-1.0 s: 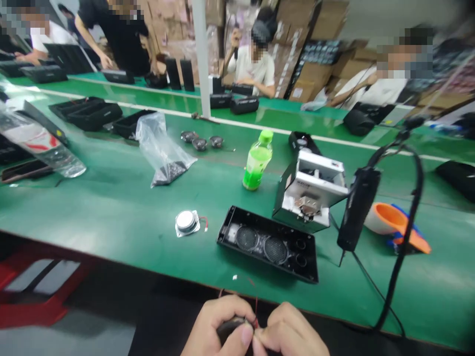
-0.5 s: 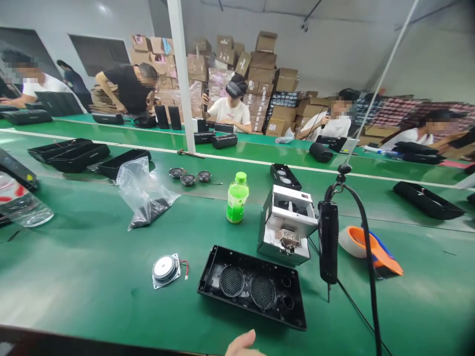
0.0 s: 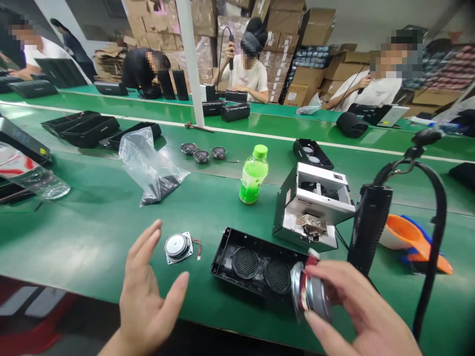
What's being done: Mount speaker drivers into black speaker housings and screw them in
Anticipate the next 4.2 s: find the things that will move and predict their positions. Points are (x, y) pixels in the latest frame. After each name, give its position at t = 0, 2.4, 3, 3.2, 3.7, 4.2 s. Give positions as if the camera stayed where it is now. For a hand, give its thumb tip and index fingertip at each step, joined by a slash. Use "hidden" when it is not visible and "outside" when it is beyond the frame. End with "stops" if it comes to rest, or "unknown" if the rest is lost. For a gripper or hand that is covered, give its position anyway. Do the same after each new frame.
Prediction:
round silver speaker driver with red wire: (178, 247) (196, 246) (247, 260) stops
left hand: (177, 273)/(159, 237) (185, 253)/(207, 246) (243, 265)/(250, 267) (245, 264)/(252, 266) (242, 266)/(254, 260) (248, 259)/(253, 258)

